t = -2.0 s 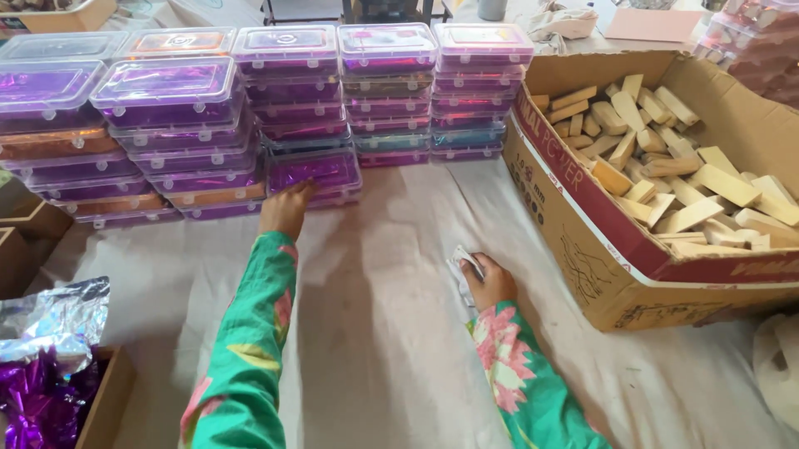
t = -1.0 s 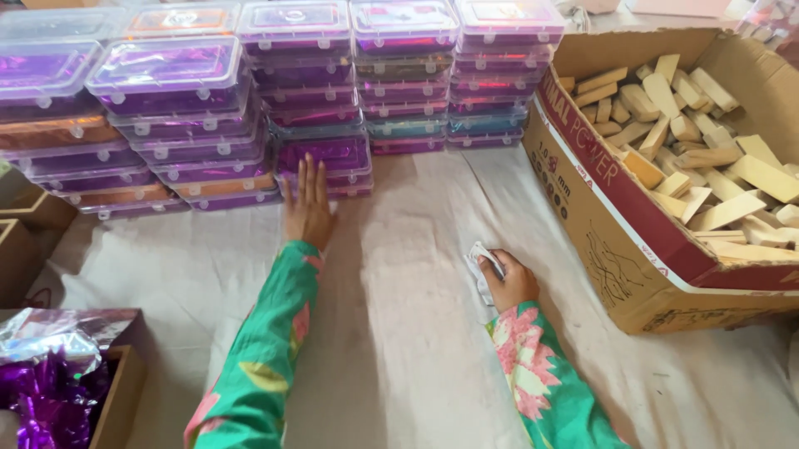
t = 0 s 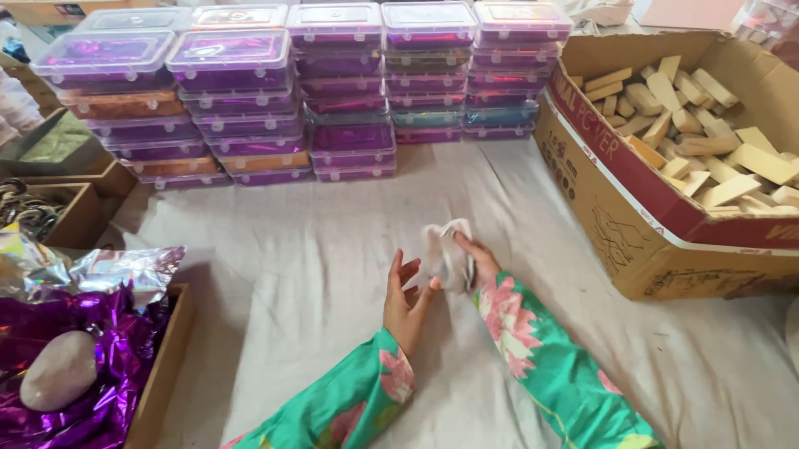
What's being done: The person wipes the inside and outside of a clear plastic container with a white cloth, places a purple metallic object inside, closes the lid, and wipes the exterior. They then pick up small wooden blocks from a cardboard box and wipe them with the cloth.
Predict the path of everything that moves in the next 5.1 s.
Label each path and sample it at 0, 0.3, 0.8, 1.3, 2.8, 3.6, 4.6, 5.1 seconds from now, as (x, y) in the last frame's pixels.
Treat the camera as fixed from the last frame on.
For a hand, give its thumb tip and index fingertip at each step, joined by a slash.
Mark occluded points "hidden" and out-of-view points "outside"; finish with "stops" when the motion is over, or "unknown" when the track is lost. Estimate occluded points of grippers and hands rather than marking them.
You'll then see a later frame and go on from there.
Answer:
small white cloth: (446, 254) (440, 278) (419, 273) (423, 278) (446, 316) (452, 312) (462, 306) (514, 334)
narrow yellow wooden block: hidden hidden hidden hidden hidden hidden (692, 112) (476, 200)
flat pale wooden block: hidden hidden hidden hidden hidden (667, 162) (701, 129) (479, 212)
left hand: (433, 283)/(400, 253) (429, 281)/(407, 259) (409, 272)/(401, 269) (416, 286)/(389, 271) (426, 319)/(437, 310) (436, 318)/(448, 310) (450, 303)/(458, 296) (490, 357)/(519, 346)
right hand: (460, 237)/(452, 235) (450, 253)/(425, 253) (439, 271)/(436, 238) (446, 267)/(442, 250) (687, 181)/(687, 158) (668, 168)/(672, 170) (680, 153)/(719, 143) (494, 219)/(492, 193)

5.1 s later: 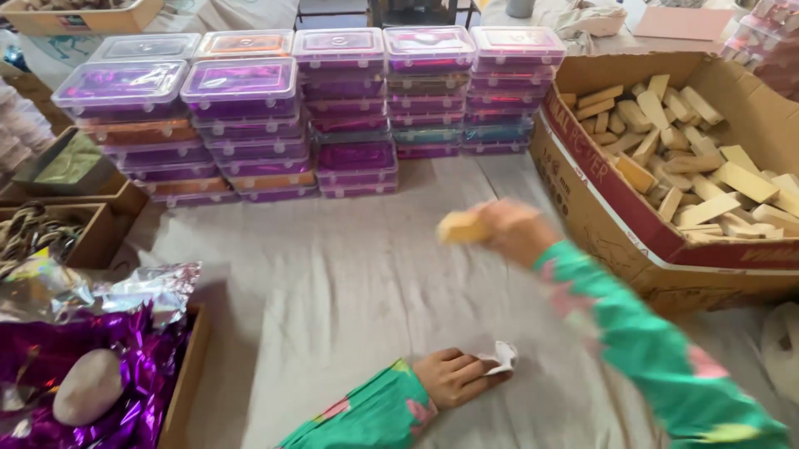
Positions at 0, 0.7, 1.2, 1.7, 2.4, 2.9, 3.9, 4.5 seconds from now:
small white cloth: (502, 358) (452, 296) (463, 297) (466, 293) (443, 297) (431, 304) (437, 299) (455, 288)
narrow yellow wooden block: (463, 223) (403, 281) (392, 268) (372, 267) stops
flat pale wooden block: (464, 233) (437, 262) (418, 283) (422, 280) (429, 303) stops
left hand: (478, 381)/(506, 371) (432, 312)/(433, 286) (388, 279)/(385, 271) (413, 298)/(405, 278) (432, 323)/(422, 285) (421, 328)/(417, 276) (425, 324)/(412, 271) (428, 323)/(412, 270)
right hand: (479, 240)/(477, 215) (446, 312)/(444, 294) (476, 292)/(467, 274) (473, 287)/(472, 267) (458, 320)/(437, 300) (449, 330)/(426, 318) (457, 313)/(438, 304) (467, 307)/(450, 296)

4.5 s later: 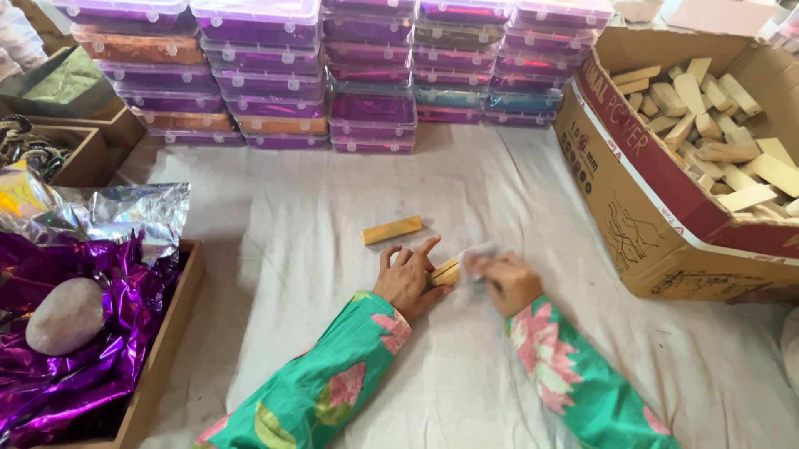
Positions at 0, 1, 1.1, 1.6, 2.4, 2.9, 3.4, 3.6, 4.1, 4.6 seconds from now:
small white cloth: (477, 259) (459, 268) (457, 270) (469, 260) (451, 271) (471, 259) (460, 263) (458, 262) (468, 260) (477, 253)
left hand: (446, 291)/(434, 235) (444, 293)/(432, 236) (443, 292)/(440, 246) (448, 290)/(443, 257) (442, 290)/(439, 254) (433, 280)/(441, 245) stops
right hand: (488, 279)/(472, 266) (473, 290)/(448, 270) (473, 290)/(449, 272) (482, 274)/(460, 258) (462, 298)/(440, 278) (488, 277)/(466, 254) (477, 286)/(453, 269) (477, 284)/(452, 266) (483, 278)/(458, 262) (488, 270)/(470, 250)

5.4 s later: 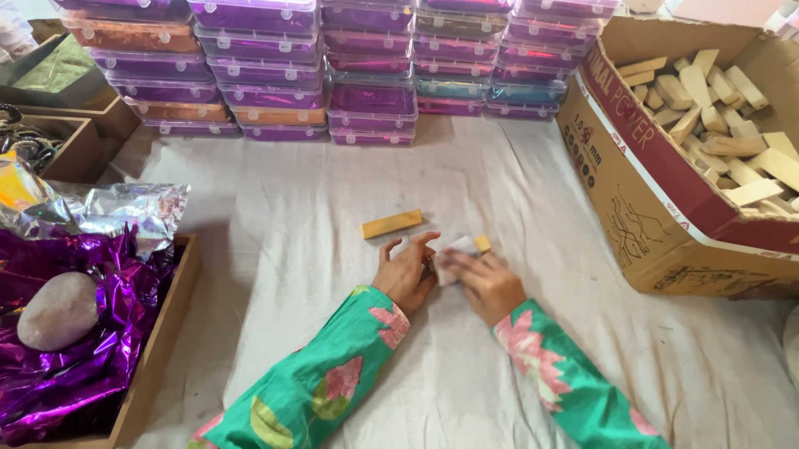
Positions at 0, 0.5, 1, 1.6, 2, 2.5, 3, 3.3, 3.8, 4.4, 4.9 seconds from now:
small white cloth: (454, 257) (451, 258) (457, 267) (450, 256) (452, 258) (452, 255) (449, 256) (476, 245) (481, 244) (458, 256) (453, 256)
right hand: (470, 284)/(444, 263) (467, 280)/(443, 264) (445, 294)/(444, 262) (464, 284)/(441, 270) (466, 292)/(438, 273) (463, 288)/(436, 265) (464, 289)/(435, 268) (483, 276)/(458, 254) (489, 269)/(466, 245) (471, 286)/(450, 270) (469, 290)/(449, 274)

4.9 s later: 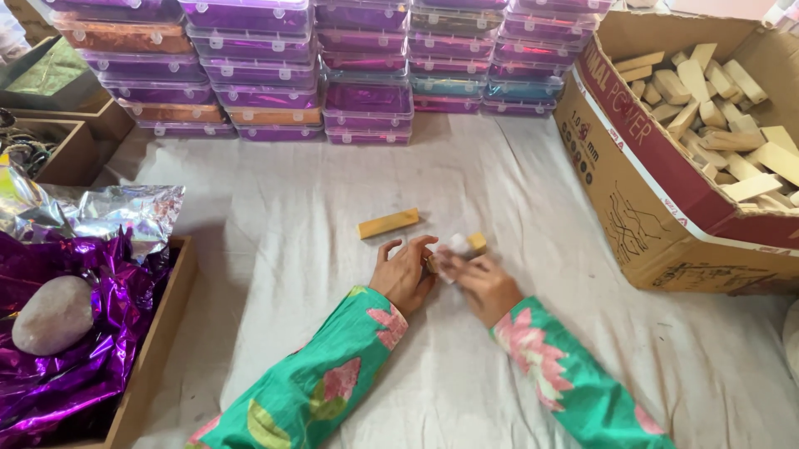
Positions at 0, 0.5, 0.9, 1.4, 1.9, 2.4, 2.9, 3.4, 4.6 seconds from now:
small white cloth: (452, 253) (482, 240) (470, 249) (458, 258) (448, 269) (448, 254) (450, 254) (446, 259) (473, 243)
left hand: (430, 277)/(434, 239) (426, 265)/(420, 218) (450, 293)/(452, 263) (445, 286)/(434, 261) (432, 280)/(432, 244) (433, 278)/(431, 243) (437, 279)/(430, 242) stops
right hand: (468, 287)/(448, 271) (489, 264)/(468, 237) (481, 271)/(458, 253) (468, 286)/(445, 267) (462, 290)/(448, 275) (461, 286)/(434, 267) (462, 279)/(438, 260) (457, 283)/(433, 265) (468, 265)/(462, 238)

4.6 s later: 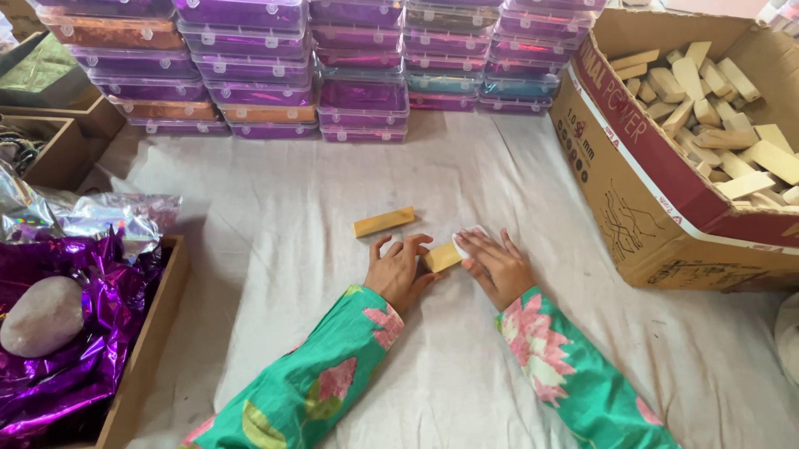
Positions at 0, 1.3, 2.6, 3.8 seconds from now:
small white cloth: (469, 241) (443, 258) (470, 240) (471, 238)
right hand: (464, 263)/(459, 236) (458, 280)/(430, 264) (483, 253)/(466, 237) (482, 261)/(461, 243)

